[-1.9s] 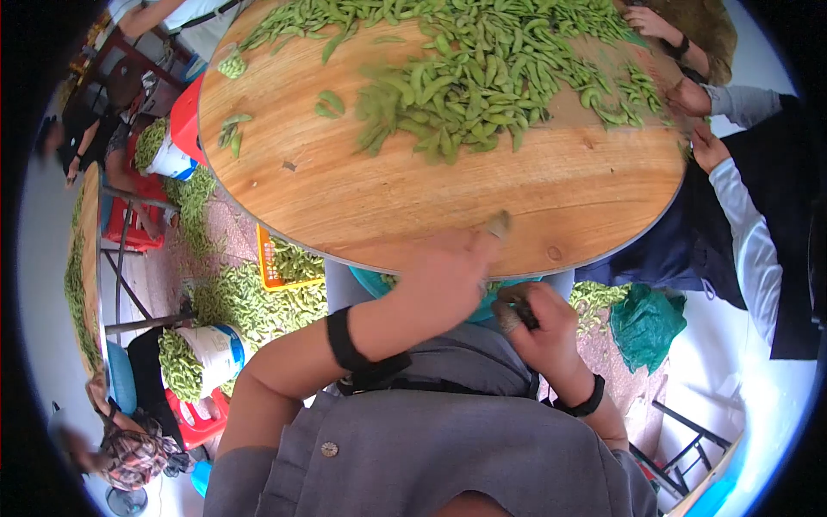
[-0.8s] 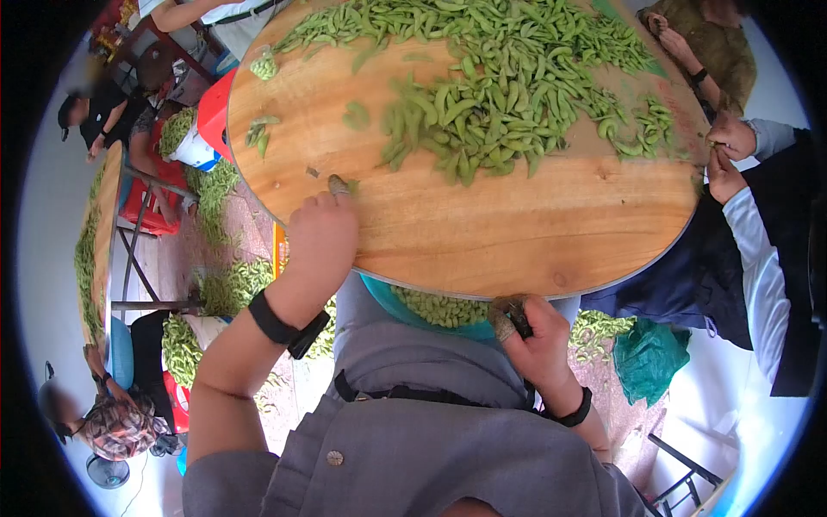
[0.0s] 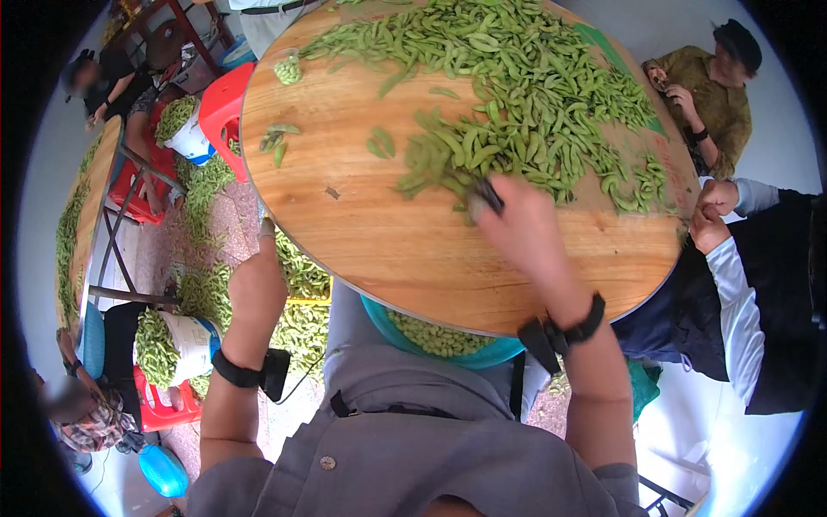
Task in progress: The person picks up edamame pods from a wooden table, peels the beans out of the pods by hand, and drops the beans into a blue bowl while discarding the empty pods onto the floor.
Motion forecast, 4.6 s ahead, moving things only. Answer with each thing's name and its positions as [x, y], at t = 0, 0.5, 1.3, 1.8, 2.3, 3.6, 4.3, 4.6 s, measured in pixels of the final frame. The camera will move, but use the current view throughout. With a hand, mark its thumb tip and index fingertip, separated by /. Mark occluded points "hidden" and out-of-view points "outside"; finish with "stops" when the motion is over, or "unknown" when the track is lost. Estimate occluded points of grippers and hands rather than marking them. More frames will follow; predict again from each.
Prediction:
small black-handled knife: [488, 195] [476, 214] [503, 315] [513, 359] [516, 366] [503, 338] [503, 346] [525, 310]
green edamame pod: hidden [447, 229] [475, 287] [481, 307] [493, 295] [467, 285] [497, 293] [477, 276]
left hand: [273, 269]/[262, 229] [421, 267]/[424, 241] [467, 319]/[476, 314] [463, 325]/[466, 333] [460, 317]/[468, 299] [439, 308]/[450, 292] [486, 309]/[499, 294] [471, 293]/[483, 278]
right hand: [479, 202]/[489, 194] [453, 224]/[459, 215] [497, 334]/[485, 315] [500, 336]/[479, 306] [508, 321]/[492, 296] [485, 345]/[483, 323] [486, 310]/[477, 319] [516, 315]/[512, 282]

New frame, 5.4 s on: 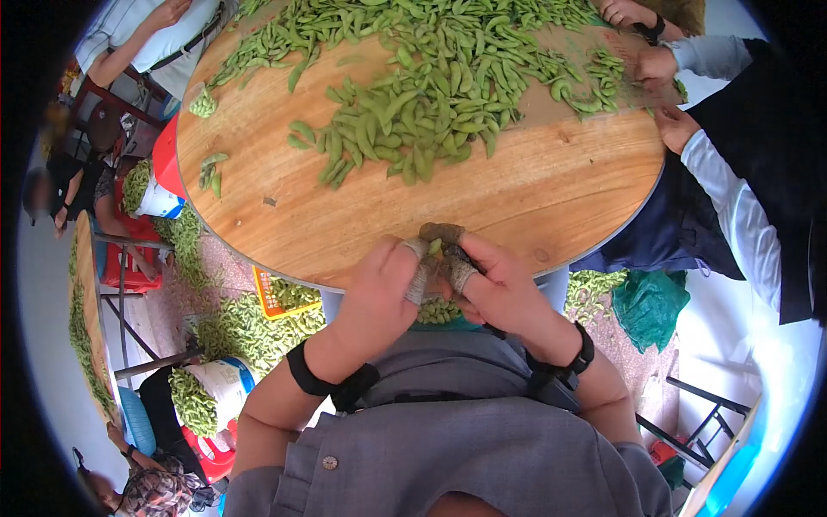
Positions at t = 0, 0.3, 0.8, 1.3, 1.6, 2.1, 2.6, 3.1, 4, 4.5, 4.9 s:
small black-handled knife: [472, 278] [475, 294] [482, 286] [463, 297] [447, 305] [457, 320] [462, 313] [478, 264] [473, 280] [476, 282] [493, 323]
green edamame pod: [435, 247] [433, 274] [443, 301] [424, 312] [361, 303] hidden hidden hidden hidden hidden hidden
green edamame pod: hidden hidden hidden hidden hidden hidden hidden [436, 223] [434, 250] [438, 256] [443, 273]
left hand: [419, 268]/[423, 248] [416, 268]/[431, 273] [417, 281]/[431, 307] [413, 317]/[427, 315] [355, 310]/[358, 296] [332, 185]/[326, 173] [357, 138]/[344, 129] [422, 243]/[411, 219] [423, 280]/[434, 273] [427, 287]/[427, 276] [428, 301]/[441, 296]
right hand: [455, 276]/[428, 238] [456, 289]/[427, 265] [457, 307]/[449, 293] [441, 326]/[440, 297] [442, 321]/[433, 296] [456, 329]/[447, 310] [460, 326]/[455, 307] [451, 240]/[449, 232] [468, 290]/[442, 266] [471, 296]/[441, 263] [468, 291]/[442, 272]

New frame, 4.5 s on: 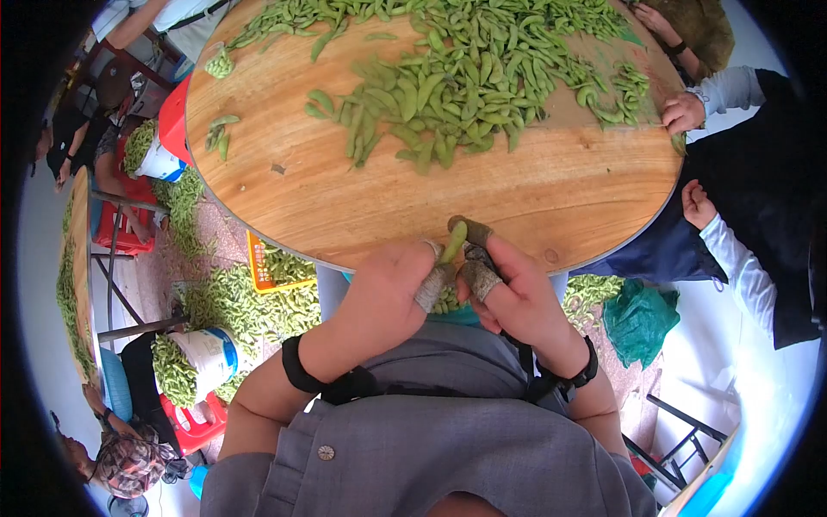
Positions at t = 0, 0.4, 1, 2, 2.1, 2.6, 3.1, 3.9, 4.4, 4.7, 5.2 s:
small black-handled knife: [490, 274] [505, 318] [505, 265] [503, 279] [504, 283] [510, 288] [515, 281] [517, 281] [517, 281] [516, 282] [517, 274]
green edamame pod: [454, 243] [459, 261] [459, 260] [453, 282] [454, 283] [459, 285] [475, 267] [470, 269] [473, 267] [462, 272] [468, 260]
left hand: [439, 273]/[440, 262] [441, 288]/[453, 285] [447, 281]/[447, 285] [438, 298]/[436, 301] [440, 300]/[438, 303] [454, 300]/[458, 285] [458, 263]/[467, 277] [456, 275]/[461, 284] [468, 274]/[466, 278] [453, 258]/[464, 273] [444, 247]/[458, 256]
right hand: [483, 288]/[457, 250] [482, 282]/[458, 259] [492, 264]/[491, 235] [469, 285]/[465, 270] [467, 285]/[460, 272] [479, 269]/[474, 271] [495, 256]/[484, 256] [485, 265]/[475, 255] [486, 265]/[480, 257] [490, 264]/[484, 256] [491, 264]/[483, 242]

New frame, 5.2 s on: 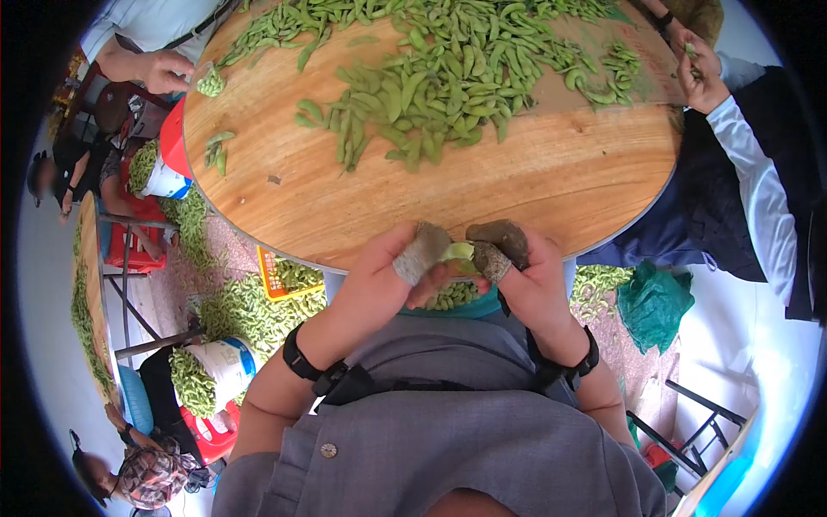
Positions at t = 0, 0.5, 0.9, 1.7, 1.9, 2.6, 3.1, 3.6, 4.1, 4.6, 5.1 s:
small black-handled knife: [509, 265] [515, 268] [497, 286] [471, 277] [473, 299] [451, 425] [525, 316] [502, 292] [473, 249] [473, 266] [483, 311]
green edamame pod: [459, 253] [443, 256] [420, 257] [400, 269] [334, 265] hidden hidden hidden hidden hidden hidden
green edamame pod: hidden hidden hidden hidden hidden [350, 154] [350, 154] [355, 174] [431, 241] [436, 243] [431, 261]
left hand: [432, 243]/[448, 250] [417, 261]/[431, 254] [398, 277]/[411, 257] [396, 284]/[411, 254] [318, 267]/[325, 246] [272, 263]/[275, 256] [268, 285]/[262, 274] [339, 206]/[334, 192] [421, 274]/[421, 258] [430, 265]/[433, 262] [415, 279]/[414, 269]
right hand: [482, 256]/[472, 235] [482, 262]/[489, 242] [473, 300]/[478, 280] [448, 290]/[442, 289] [464, 308]/[470, 296] [451, 456]/[430, 424] [499, 339]/[490, 331] [472, 291]/[468, 283] [451, 262]/[441, 245] [470, 285]/[445, 261] [461, 289]/[428, 259]

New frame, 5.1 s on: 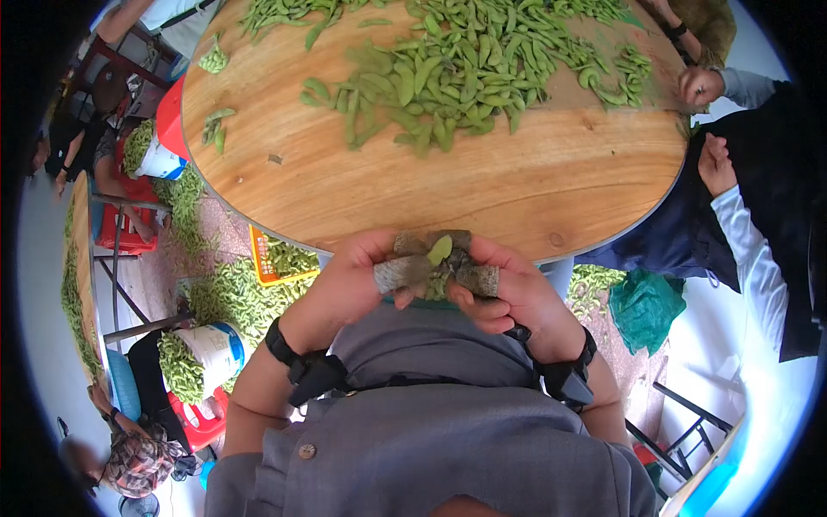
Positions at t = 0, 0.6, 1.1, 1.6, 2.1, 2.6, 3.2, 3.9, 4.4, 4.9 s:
small black-handled knife: [494, 305] [487, 284] [500, 259] [476, 273] [450, 294] [460, 302] [488, 249] [485, 266] [476, 259] [476, 260]
green edamame pod: hidden hidden hidden hidden [349, 125] [345, 123] [425, 236] [420, 244] [442, 255] [434, 239]
left hand: [422, 269]/[422, 258] [422, 269]/[434, 252] [399, 274]/[423, 230] [435, 288]/[443, 242] [265, 240]/[262, 213] [334, 131]/[330, 117] [282, 245]/[283, 210] [421, 288]/[433, 276] [424, 272]/[424, 259] [431, 267]/[436, 250]
right hand: [472, 282]/[439, 249] [481, 279]/[456, 246] [478, 270]/[494, 253] [461, 296]/[461, 277] [461, 306]/[459, 291] [460, 309]/[460, 292] [454, 257]/[457, 238] [468, 282]/[459, 245] [468, 275]/[445, 230] [472, 280]/[451, 238]

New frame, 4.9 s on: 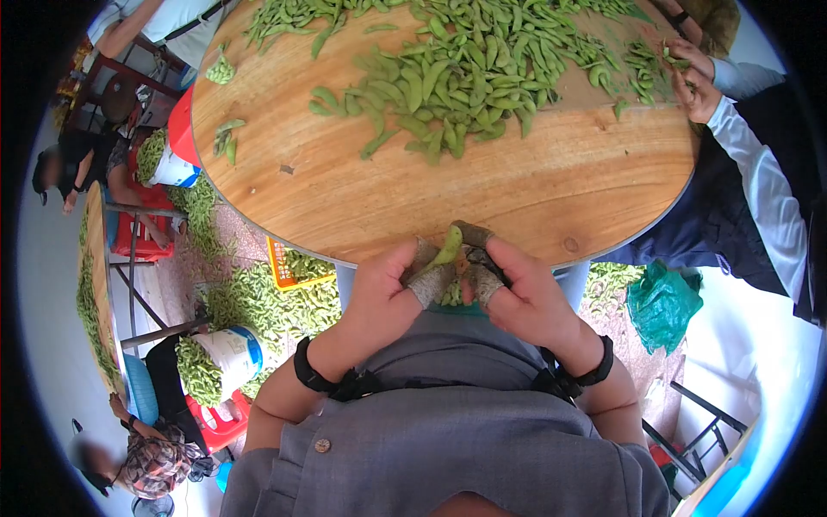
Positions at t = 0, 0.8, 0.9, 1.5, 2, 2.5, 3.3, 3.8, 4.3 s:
small black-handled knife: [490, 268] [511, 324] [519, 316] [497, 285] [513, 294] [508, 291] [483, 270] [476, 282] [512, 342]
green edamame pod: [447, 248] [465, 268] [466, 261] [461, 290] [476, 279] [450, 285] [417, 251] [444, 262] [454, 291]
left hand: [445, 275]/[449, 258] [447, 288]/[443, 268] [449, 294]/[445, 272] [441, 311]/[446, 312] [448, 308]/[453, 306] [447, 298]/[452, 295] [417, 280]/[433, 275] [432, 290]/[432, 277] [445, 307]/[454, 318]
right hand: [485, 288]/[464, 246] [487, 285]/[465, 265] [492, 282]/[472, 271] [481, 307]/[486, 289] [472, 293]/[466, 282] [474, 276]/[470, 273] [480, 277]/[454, 257] [474, 298]/[453, 288] [479, 294]/[451, 289]

